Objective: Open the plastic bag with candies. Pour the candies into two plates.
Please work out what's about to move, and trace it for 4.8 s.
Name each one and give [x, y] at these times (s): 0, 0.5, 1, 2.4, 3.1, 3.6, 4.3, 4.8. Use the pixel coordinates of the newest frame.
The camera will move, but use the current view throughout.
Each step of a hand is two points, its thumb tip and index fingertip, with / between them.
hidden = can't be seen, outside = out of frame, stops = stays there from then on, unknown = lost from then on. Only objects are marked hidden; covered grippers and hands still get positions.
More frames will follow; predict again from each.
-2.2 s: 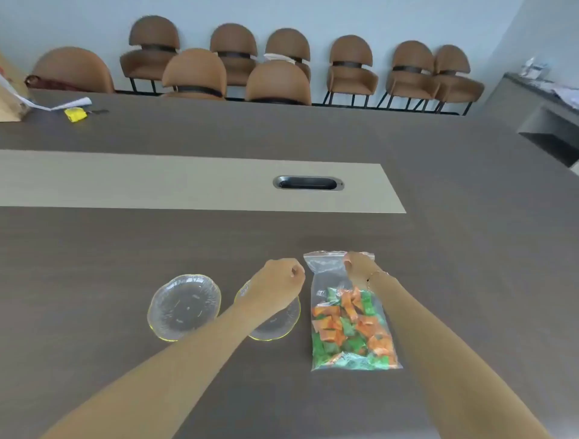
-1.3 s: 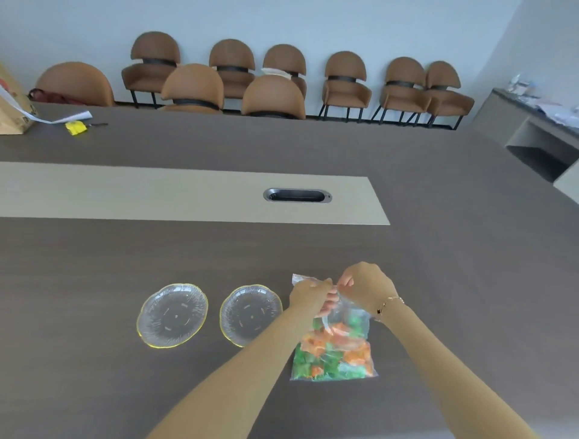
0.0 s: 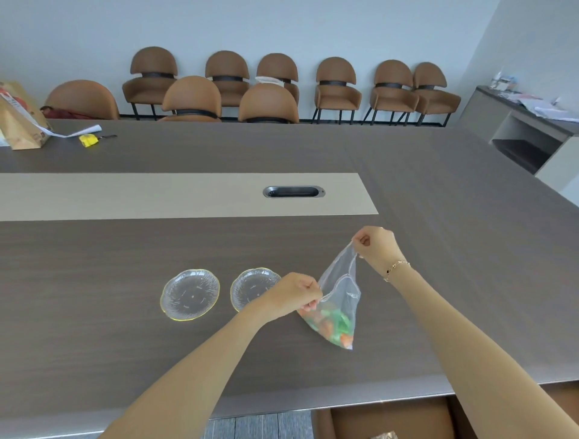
clear zip plastic bag: [334, 301] [326, 295] [322, 278] [281, 313] [268, 301] [266, 299] [257, 284] [255, 276]
left hand: [317, 296]/[316, 302] [308, 282]/[306, 294] [284, 270]/[293, 285] [277, 311]/[284, 317] [259, 289]/[266, 296] [252, 293]/[258, 304] [250, 277]/[252, 285] [244, 269]/[248, 278]
right hand: [363, 241]/[358, 246] [317, 341]/[342, 316] [330, 310]/[332, 306] [288, 310]/[288, 311] [267, 286]/[269, 287] [265, 285]/[268, 285] [261, 268]/[258, 271] [259, 257]/[257, 260]

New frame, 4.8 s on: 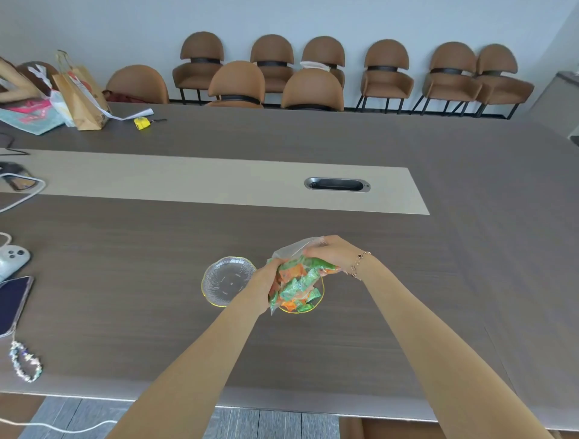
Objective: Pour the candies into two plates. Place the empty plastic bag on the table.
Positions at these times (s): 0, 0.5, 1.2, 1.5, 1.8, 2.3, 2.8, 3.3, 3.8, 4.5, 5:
clear zip plastic bag: [299, 272] [300, 274] [248, 267] [236, 285] [243, 287] [239, 283] [237, 277] [236, 266] [223, 244] [174, 283] [170, 290]
left hand: [287, 264]/[290, 273] [288, 266]/[291, 275] [225, 258]/[229, 267] [203, 275]/[208, 285] [210, 272]/[220, 279] [196, 279]/[202, 276] [194, 262]/[201, 248] [195, 244]/[205, 232] [176, 215]/[190, 202] [117, 298]/[141, 278] [137, 289]/[144, 275]
right hand: [305, 253]/[302, 256] [306, 256]/[303, 261] [241, 246]/[237, 250] [220, 267]/[217, 268] [229, 269]/[237, 268] [220, 271]/[245, 266] [242, 245]/[247, 235] [249, 234]/[254, 232] [241, 210]/[241, 208] [159, 310]/[168, 288] [183, 287]/[183, 278]

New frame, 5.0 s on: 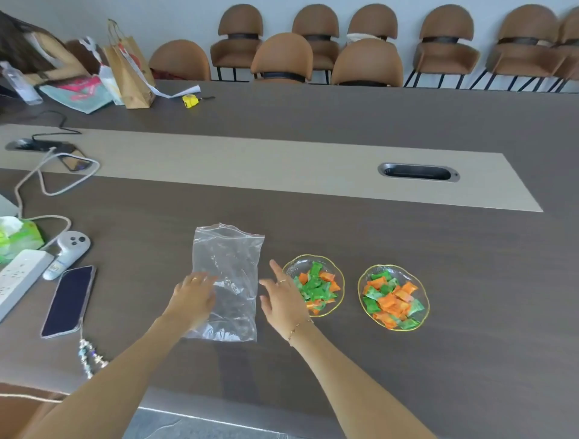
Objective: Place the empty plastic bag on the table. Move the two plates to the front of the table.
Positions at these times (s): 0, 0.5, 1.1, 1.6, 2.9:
clear zip plastic bag: [225, 283] [200, 280] [200, 280] [200, 280] hidden
gold-rimmed glass plate: [313, 285] [310, 285] [311, 270] [320, 189] [309, 166]
gold-rimmed glass plate: [394, 298] [390, 297] [392, 284] [386, 202] [363, 170]
left hand: [211, 291]/[215, 273] [281, 297]/[276, 304] [286, 291]/[294, 293] [300, 198]/[306, 203] [298, 174]/[294, 179]
right hand: [266, 292]/[262, 280] [430, 317]/[428, 325] [425, 306]/[420, 304] [408, 217]/[402, 218] [375, 181]/[371, 182]

